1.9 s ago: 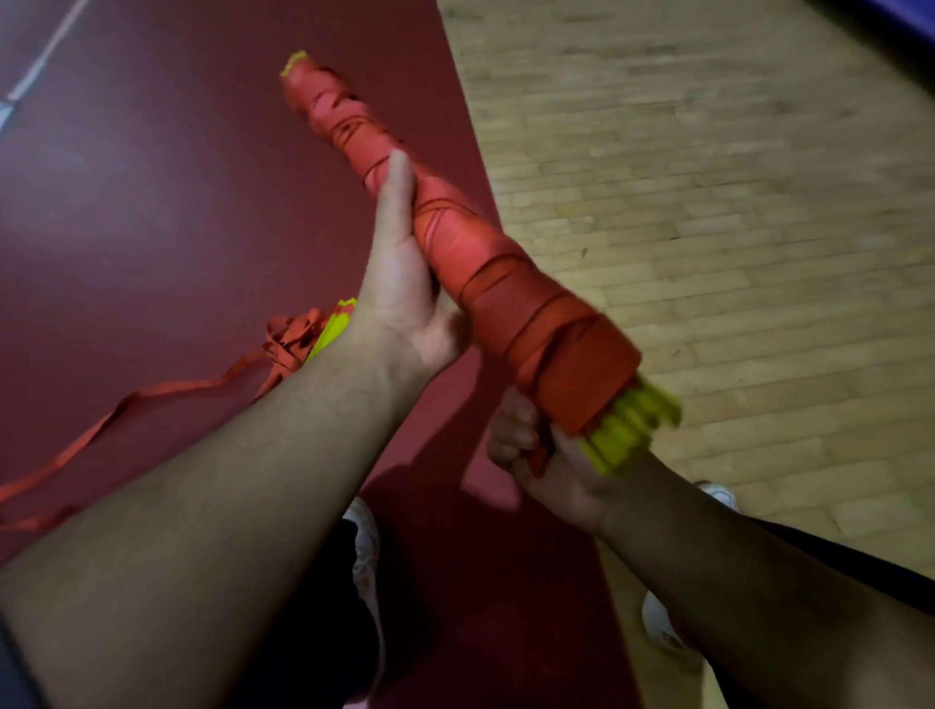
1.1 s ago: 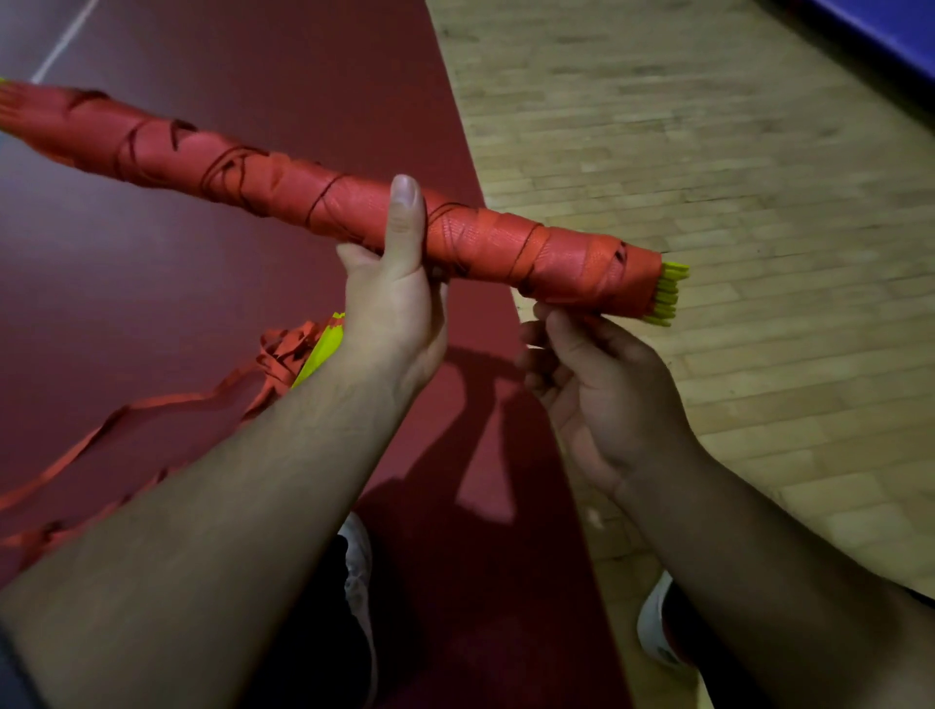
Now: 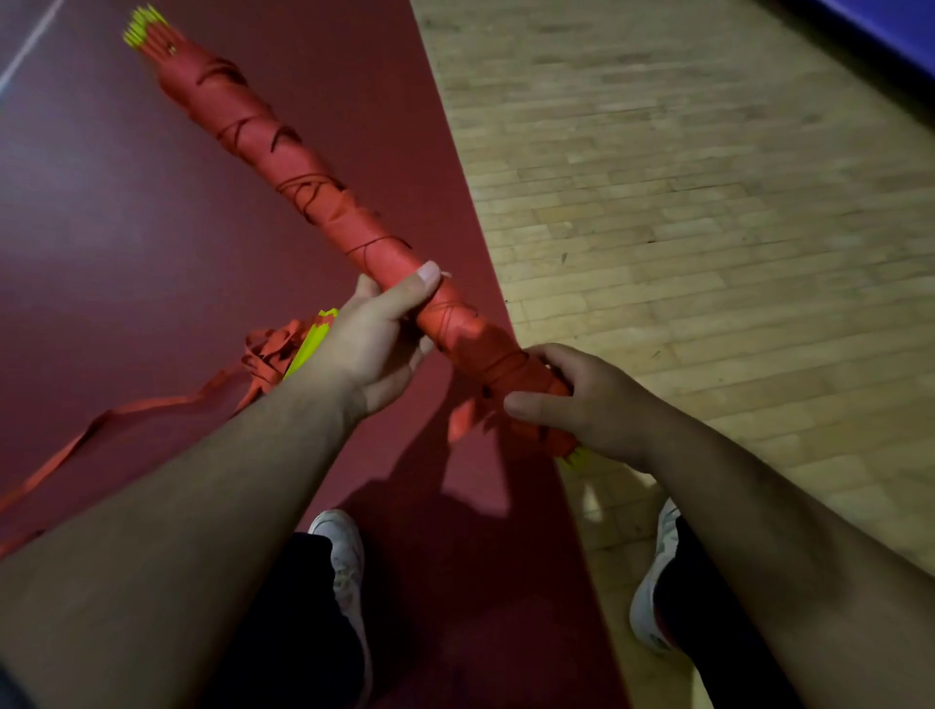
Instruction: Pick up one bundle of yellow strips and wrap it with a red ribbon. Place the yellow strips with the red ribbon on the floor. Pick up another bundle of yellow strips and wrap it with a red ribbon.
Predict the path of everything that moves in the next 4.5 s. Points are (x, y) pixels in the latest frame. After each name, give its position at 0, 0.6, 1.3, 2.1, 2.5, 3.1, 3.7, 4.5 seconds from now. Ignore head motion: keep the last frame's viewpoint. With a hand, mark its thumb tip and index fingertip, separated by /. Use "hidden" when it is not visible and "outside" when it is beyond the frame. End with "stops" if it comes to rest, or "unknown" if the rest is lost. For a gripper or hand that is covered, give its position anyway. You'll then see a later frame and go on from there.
bundle of yellow strips fully wrapped in red ribbon: (365, 241) (405, 253) (525, 412) stops
bundle of yellow strips: (311, 345) (311, 345) (311, 345) (311, 345) (311, 375) (298, 389) (299, 370) (498, 118)
long red ribbon: (270, 355) (270, 355) (270, 355) (270, 355) (270, 355) (270, 355) (270, 355) (291, 378)
left hand: (443, 273)/(428, 261) (451, 301)/(455, 245) (436, 419)/(436, 417) (411, 463)/(408, 460) (303, 457)/(266, 453) (282, 488)/(233, 463) (291, 458)/(275, 465) (331, 251)/(326, 212)
right hand: (505, 403)/(502, 372) (480, 431)/(472, 436) (506, 461)/(521, 477) (509, 474)/(538, 480) (439, 440)/(449, 427) (419, 456)/(428, 443) (427, 457)/(431, 448) (510, 247)/(534, 230)

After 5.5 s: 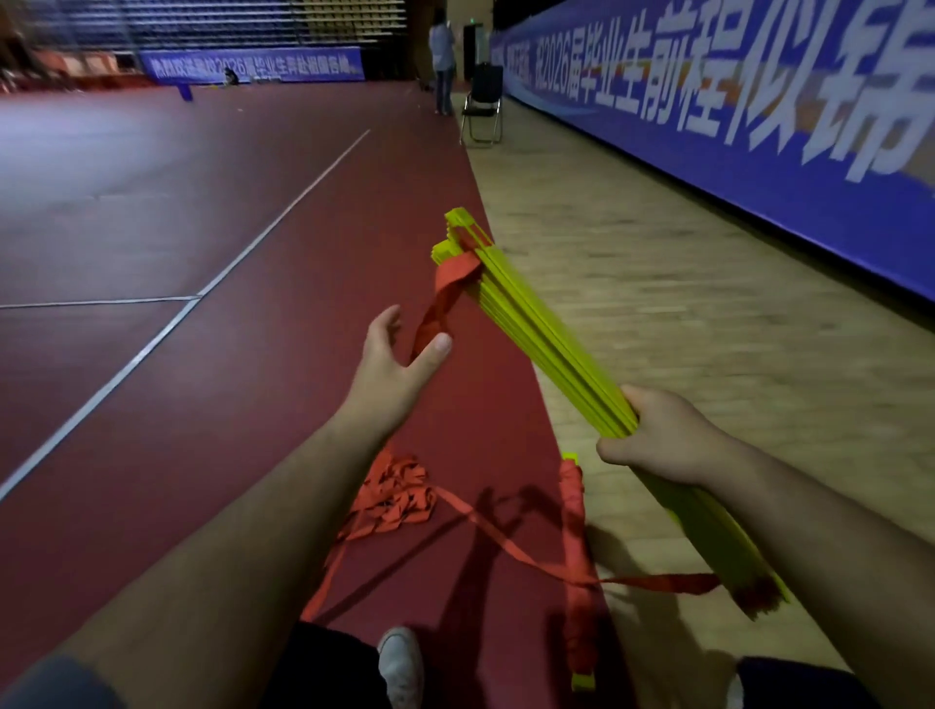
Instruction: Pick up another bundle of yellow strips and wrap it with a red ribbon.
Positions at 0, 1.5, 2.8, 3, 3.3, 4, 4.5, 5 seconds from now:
bundle of yellow strips: (599, 402) (624, 331) (586, 317) (586, 324) (596, 343) (615, 332) (640, 295) (706, 203)
long red ribbon: (394, 490) (465, 346) (520, 514) (516, 526) (495, 508) (483, 485) (503, 469) (496, 383)
left hand: (452, 337)/(403, 307) (485, 349)/(480, 355) (557, 545)/(561, 529) (549, 545)/(524, 549) (507, 439)/(534, 508) (491, 441)/(490, 476) (515, 440)/(483, 460) (522, 382)/(477, 377)
right hand: (599, 445)/(612, 433) (592, 364)/(599, 368) (571, 361)/(569, 349) (574, 369)/(573, 357) (588, 383)/(588, 370) (595, 366)/(597, 355) (607, 324)/(615, 318) (736, 93)/(673, 174)

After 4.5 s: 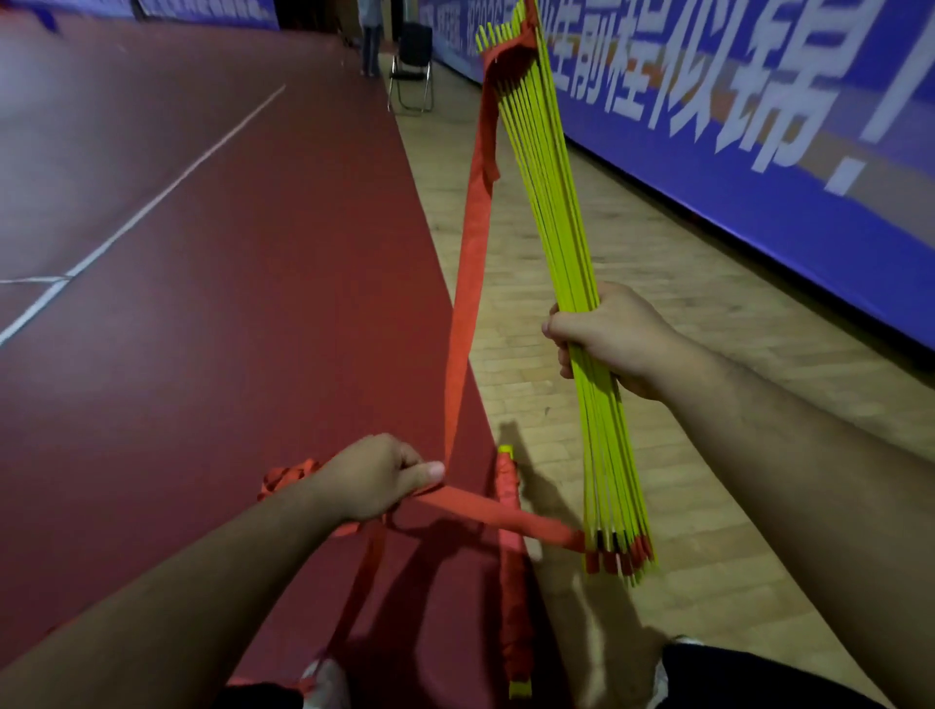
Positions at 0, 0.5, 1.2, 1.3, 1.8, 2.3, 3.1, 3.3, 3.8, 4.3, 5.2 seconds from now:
bundle of yellow strips: (576, 300) (664, 193) (697, 315) (694, 318) (671, 316) (651, 343) (643, 319) (648, 312) (638, 325) (604, 331) (595, 387)
long red ribbon: (431, 485) (421, 405) (432, 422) (441, 429) (440, 443) (431, 434) (423, 456) (429, 433) (434, 421) (439, 414) (460, 397)
left hand: (439, 464)/(402, 491) (440, 413)/(384, 409) (422, 432)/(416, 426) (432, 439)/(425, 429) (469, 458)/(449, 485) (452, 423)/(454, 461) (445, 480)/(440, 476) (463, 423)/(452, 464) (449, 425)/(431, 456) (453, 420)/(434, 443) (472, 403)/(458, 430)
right hand: (540, 334)/(549, 325) (698, 55)/(617, 160) (685, 226)/(659, 254) (675, 225)/(659, 255) (645, 233)/(631, 251) (612, 227)/(613, 254) (578, 245)/(582, 237) (585, 241)/(588, 233) (579, 247)/(576, 234) (571, 308)/(590, 256) (588, 306)/(577, 307)

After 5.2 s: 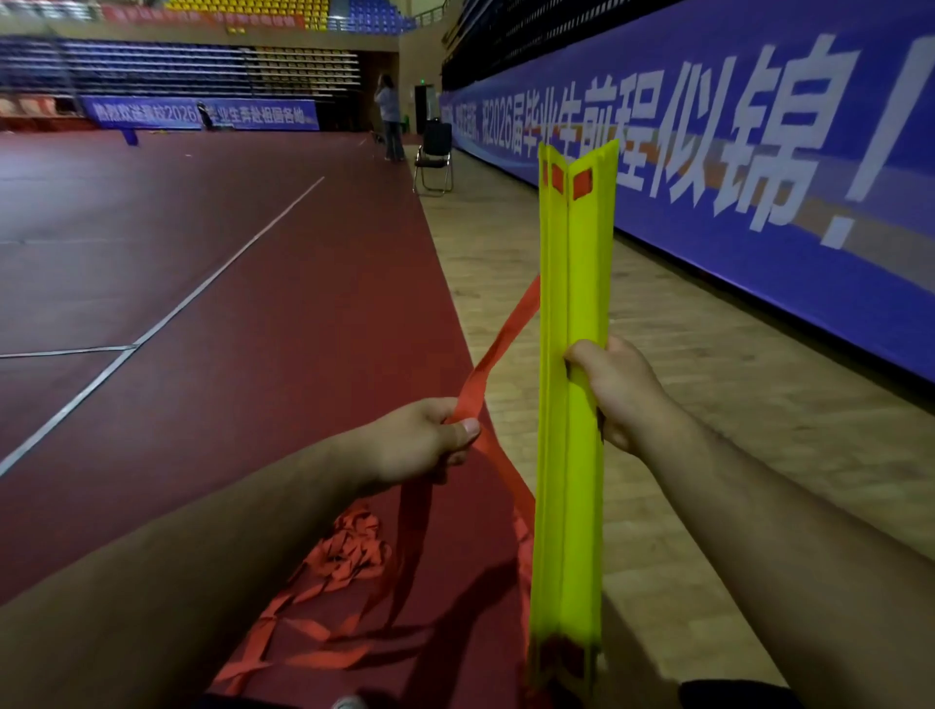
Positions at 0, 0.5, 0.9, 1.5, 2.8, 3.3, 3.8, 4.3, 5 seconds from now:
bundle of yellow strips: (573, 409) (579, 416) (579, 417) (564, 393) (547, 351) (555, 347) (544, 352) (535, 385) (552, 376)
long red ribbon: (467, 417) (449, 413) (449, 416) (445, 420) (502, 430) (503, 404) (484, 433) (477, 547) (494, 455)
left hand: (477, 421)/(466, 440) (461, 415)/(449, 430) (462, 421)/(453, 437) (457, 422)/(445, 437) (541, 472)/(488, 434) (524, 431)/(490, 418) (516, 459)/(493, 445) (530, 496)/(506, 484) (486, 462)/(484, 476)
right hand: (564, 348)/(555, 349) (557, 349)/(555, 343) (539, 368)/(552, 352) (582, 318)/(546, 330) (517, 307)/(539, 309) (534, 312)/(541, 323) (506, 321)/(521, 322) (524, 327)/(517, 305) (516, 293)/(539, 309)

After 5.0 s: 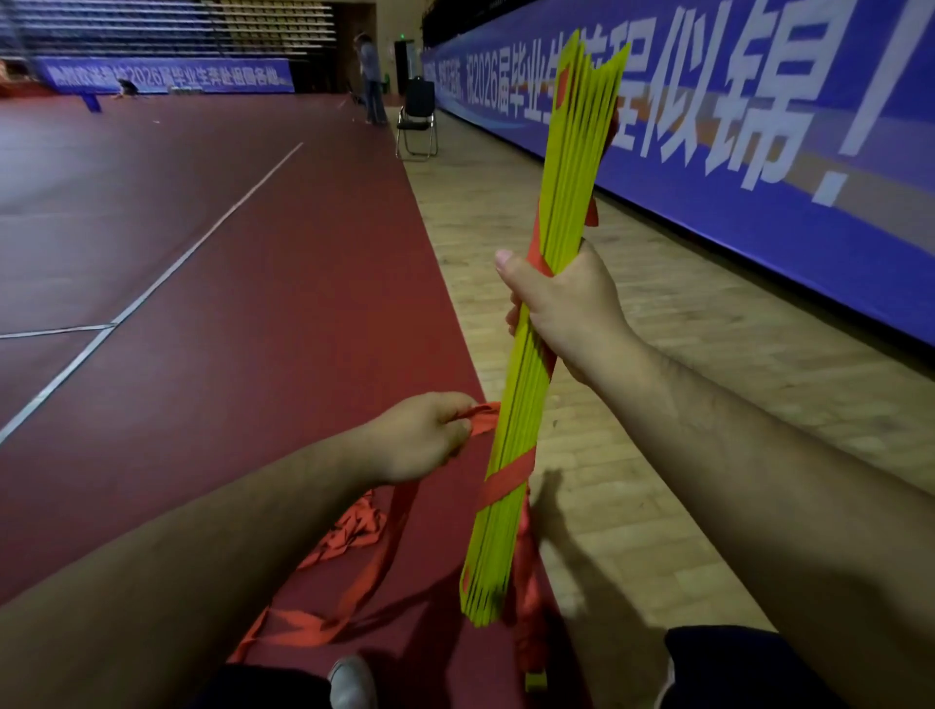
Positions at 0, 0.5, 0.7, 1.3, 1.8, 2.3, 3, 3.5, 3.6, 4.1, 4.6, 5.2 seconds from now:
bundle of yellow strips: (536, 336) (521, 368) (526, 362) (555, 405) (540, 427) (532, 440) (605, 433) (619, 439) (616, 434) (589, 435) (590, 436) (582, 426)
long red ribbon: (479, 420) (512, 447) (518, 446) (486, 466) (496, 491) (513, 505) (567, 515) (589, 509) (585, 507) (556, 517) (556, 512) (552, 496)
left hand: (471, 427)/(470, 441) (512, 479)/(508, 476) (522, 478)/(496, 470) (484, 498)/(461, 476) (498, 527)/(477, 511) (518, 534)/(497, 535) (561, 520)/(539, 540) (592, 545)/(560, 536) (591, 549)/(560, 527) (552, 550)/(550, 539) (548, 543)/(529, 519) (574, 540)/(530, 526)
right hand: (496, 248)/(522, 267) (509, 272)/(491, 268) (495, 297)/(497, 293) (561, 351)/(564, 365) (510, 422)/(516, 424) (537, 414)/(527, 406) (584, 406)/(592, 394) (602, 406)/(630, 403) (604, 404)/(632, 403) (570, 411)/(555, 397) (572, 415)/(577, 418) (573, 392)/(578, 397)

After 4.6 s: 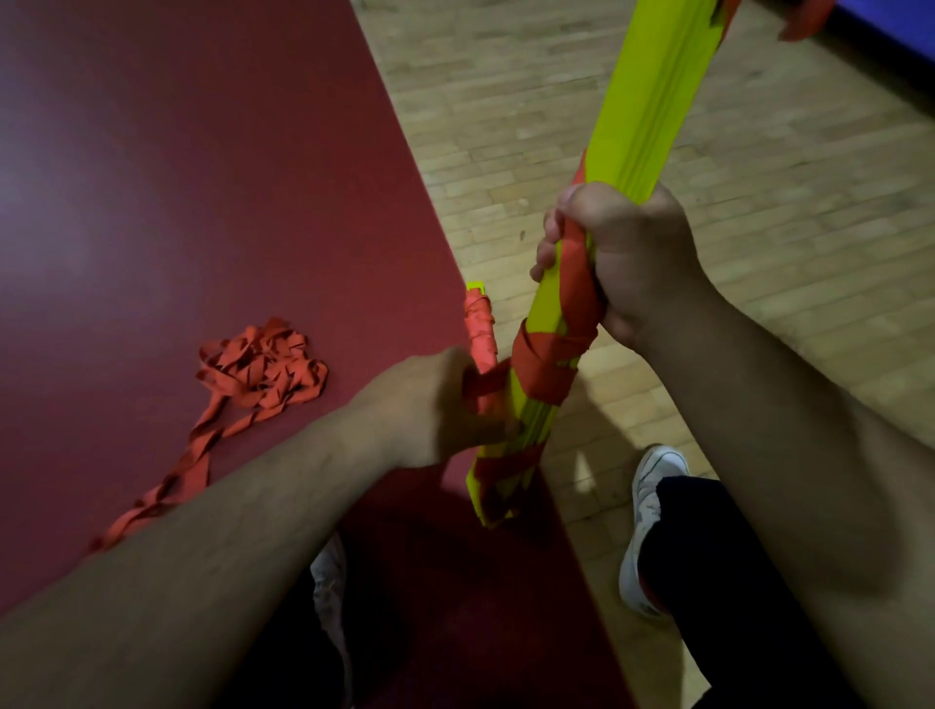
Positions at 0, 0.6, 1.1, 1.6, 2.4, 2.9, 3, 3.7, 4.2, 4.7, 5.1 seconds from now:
bundle of yellow strips: (587, 249) (573, 231) (589, 256) (576, 245) (544, 254) (588, 232) (579, 226) (569, 225) (560, 284) (559, 273) (556, 260)
long red ribbon: (526, 373) (520, 351) (524, 357) (524, 352) (507, 399) (521, 341) (514, 338) (485, 324) (524, 377) (535, 356) (524, 361)
left hand: (515, 420)/(486, 386) (555, 416)/(488, 394) (524, 394)/(482, 396) (502, 385)/(467, 401) (519, 445)/(474, 443) (458, 373)/(477, 380) (459, 380)/(470, 389) (479, 378)/(441, 372) (514, 435)/(467, 449) (518, 401)/(493, 424) (466, 390)/(464, 412)
right hand: (557, 212)/(567, 215) (562, 160)/(567, 175) (595, 139)/(572, 141) (550, 194)/(556, 201) (500, 249)/(479, 203) (554, 183)/(577, 153) (545, 174)/(572, 154) (562, 187)/(569, 190) (572, 208)/(521, 184) (535, 219)/(508, 208) (527, 226)/(519, 211)

